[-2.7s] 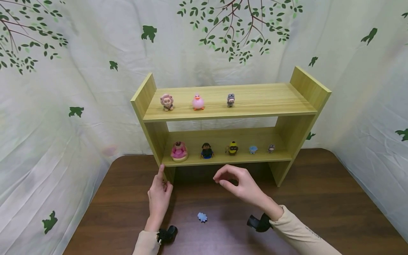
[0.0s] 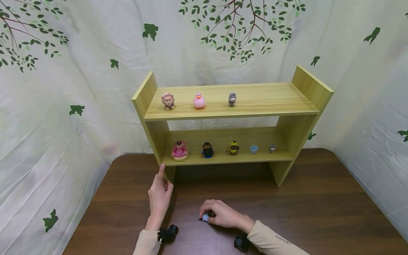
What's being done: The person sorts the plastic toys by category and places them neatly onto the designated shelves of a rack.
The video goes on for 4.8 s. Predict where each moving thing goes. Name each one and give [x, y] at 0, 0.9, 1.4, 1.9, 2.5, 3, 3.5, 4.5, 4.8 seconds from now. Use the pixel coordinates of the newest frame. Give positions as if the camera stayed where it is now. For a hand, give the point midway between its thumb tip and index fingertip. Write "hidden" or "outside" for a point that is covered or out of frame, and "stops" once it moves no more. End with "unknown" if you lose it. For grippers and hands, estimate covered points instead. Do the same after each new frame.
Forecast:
small blue toy figure with hat: [206, 217] [210, 204] [215, 199] [220, 191] [226, 179] [230, 172] [235, 162] [243, 150] [245, 145]
right hand: [197, 218] [200, 203] [206, 195] [211, 189] [217, 179] [221, 172] [227, 162] [234, 151] [237, 146]

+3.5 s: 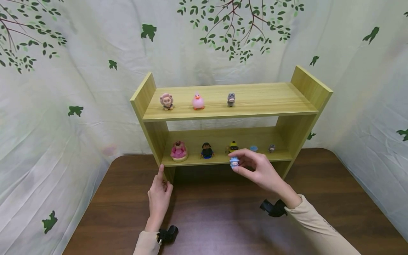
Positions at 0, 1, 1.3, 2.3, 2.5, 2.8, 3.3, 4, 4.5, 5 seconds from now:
small blue toy figure with hat: [235, 163] [242, 150] [244, 146] [257, 128] [260, 124] [265, 116] [271, 105] [275, 96] [273, 98] [272, 100]
right hand: [226, 163] [233, 151] [236, 147] [249, 129] [252, 125] [257, 117] [262, 106] [265, 97] stops

